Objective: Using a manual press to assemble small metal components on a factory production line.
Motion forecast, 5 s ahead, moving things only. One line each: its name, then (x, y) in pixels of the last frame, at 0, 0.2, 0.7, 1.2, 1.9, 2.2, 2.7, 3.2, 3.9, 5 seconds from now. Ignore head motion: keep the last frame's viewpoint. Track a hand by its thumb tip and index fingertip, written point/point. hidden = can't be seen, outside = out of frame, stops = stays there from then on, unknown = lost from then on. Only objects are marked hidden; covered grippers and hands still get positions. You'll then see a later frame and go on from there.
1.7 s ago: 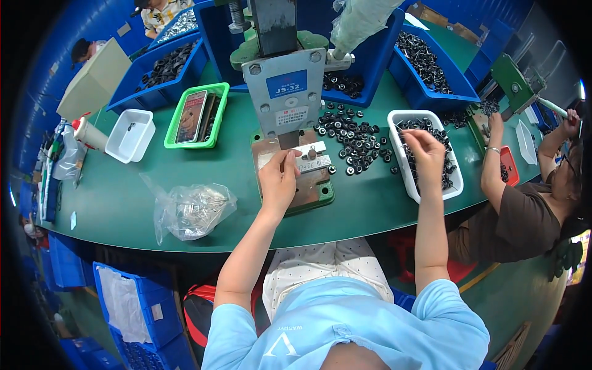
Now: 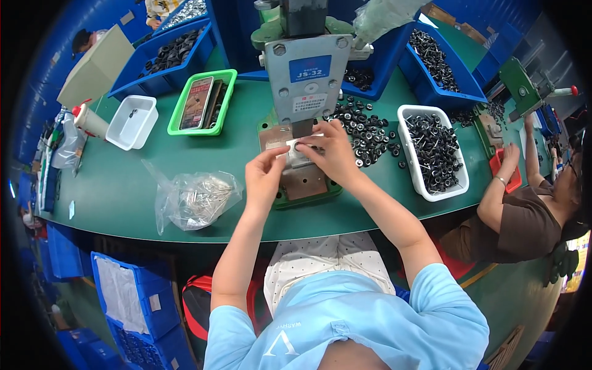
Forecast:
plastic-wrapped press lever with red knob: (388, 11) (388, 11) (408, 9) (409, 127) (387, 8) (385, 9) (386, 8) (383, 9) stops
left hand: (283, 156)/(289, 150) (299, 149)/(293, 141) (297, 149)/(283, 134) (296, 151)/(285, 136) (303, 120)/(314, 118) (291, 111)/(299, 108) (278, 124)/(280, 120) (272, 130)/(271, 127) (268, 128)/(268, 124) (297, 138)/(281, 137)
right hand: (307, 150)/(310, 137) (354, 111)/(352, 101) unknown

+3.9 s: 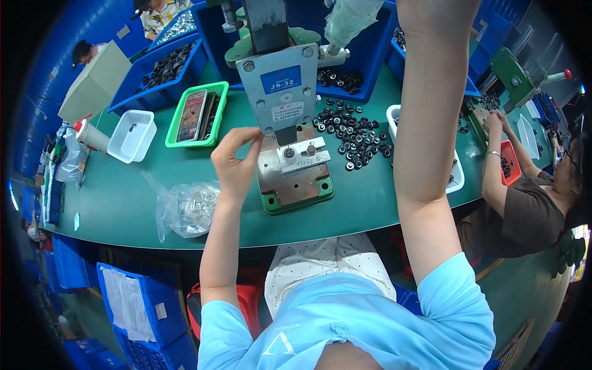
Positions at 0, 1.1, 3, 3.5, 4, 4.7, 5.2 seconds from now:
plastic-wrapped press lever with red knob: (355, 13) (362, 13) outside (393, 110) (399, 60) (359, 14) (359, 14)
small round black cap with metal insert: hidden hidden (288, 154) (288, 154) (288, 154) (314, 138) hidden
left hand: (259, 137)/(258, 132) (288, 145)/(274, 144) (291, 156)/(284, 149) (272, 153)/(270, 147) (253, 143)/(254, 139) (290, 159)/(290, 153) (288, 158)/(287, 154)

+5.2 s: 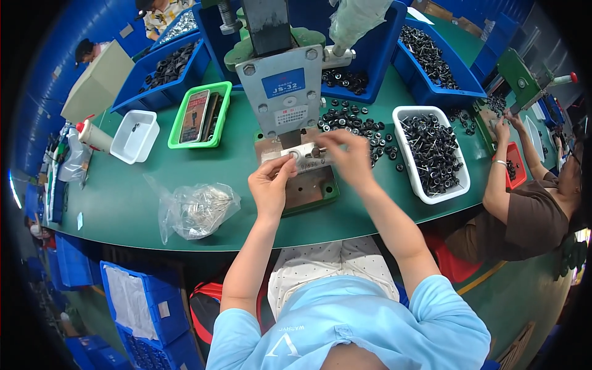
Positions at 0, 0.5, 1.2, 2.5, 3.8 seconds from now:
plastic-wrapped press lever with red knob: (361, 13) (361, 13) (361, 13) (410, 54) (366, 10)
small round black cap with metal insert: hidden hidden (323, 140) (284, 158) (284, 158)
left hand: (290, 160)/(290, 156) (291, 145)/(288, 143) (264, 157)/(261, 149) (301, 158)/(290, 146) (230, 145)/(229, 142)
right hand: (323, 143)/(321, 137) (355, 152)/(351, 141) (326, 147)/(326, 131) unknown

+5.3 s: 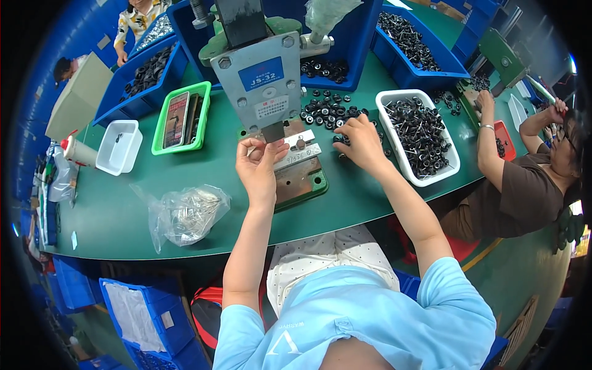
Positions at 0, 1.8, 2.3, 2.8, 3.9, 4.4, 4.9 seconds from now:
plastic-wrapped press lever with red knob: (331, 9) (367, 108) outside outside outside outside outside
small round black cap with metal insert: hidden hidden hidden hidden (289, 140) (278, 148) (279, 150)
left hand: (272, 140)/(261, 143) (261, 145)/(261, 137) (259, 145)/(254, 143) (271, 160)/(272, 153) (262, 153)/(251, 155) (282, 154)/(277, 144) (280, 155)/(273, 144)
right hand: (340, 142)/(339, 133) (477, 251)/(436, 241) unknown

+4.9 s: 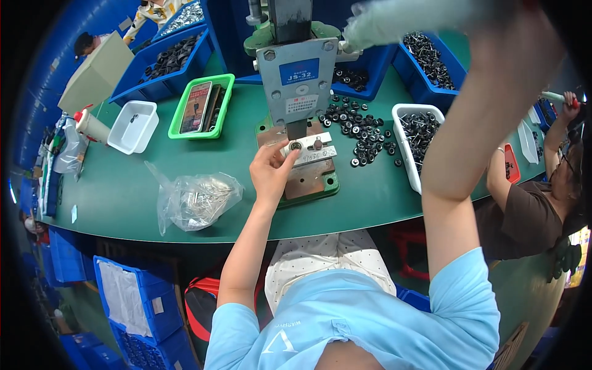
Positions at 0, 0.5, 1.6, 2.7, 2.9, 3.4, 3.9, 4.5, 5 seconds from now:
plastic-wrapped press lever with red knob: (427, 15) (399, 121) (372, 14) (372, 14) (372, 14) (372, 14) (416, 16) (393, 113) (379, 8)
small round black cap with metal insert: hidden hidden hidden (305, 135) (297, 147) stops
left hand: (296, 153)/(290, 142) (276, 143)/(274, 136) (284, 165)/(282, 160) (278, 152)/(270, 148) (295, 152)/(292, 146) (298, 153)/(290, 142) (297, 150)/(288, 141) (284, 143)/(279, 131) (260, 133)/(258, 132)

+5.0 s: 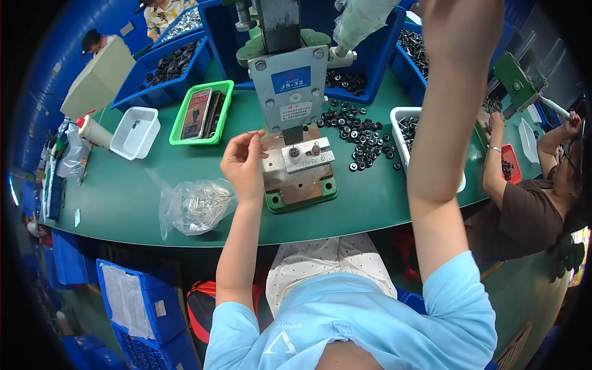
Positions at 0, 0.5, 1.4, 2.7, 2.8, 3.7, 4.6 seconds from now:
plastic-wrapped press lever with red knob: (366, 14) (366, 14) (366, 14) (395, 12) (401, 41) (405, 23) (391, 2)
small round black cap with metal insert: (294, 153) (317, 136) hidden hidden hidden hidden hidden
small round black cap with metal insert: hidden hidden (316, 125) (278, 160) (278, 160) (278, 160) (294, 153)
left hand: (256, 141)/(254, 140) (291, 161)/(290, 158) (272, 162)/(260, 158) (307, 154)/(294, 142) (281, 163)/(268, 152) (278, 141)/(276, 136) (281, 164)/(280, 163)
right hand: outside (325, 138)/(324, 133) (322, 132)/(321, 126) unknown

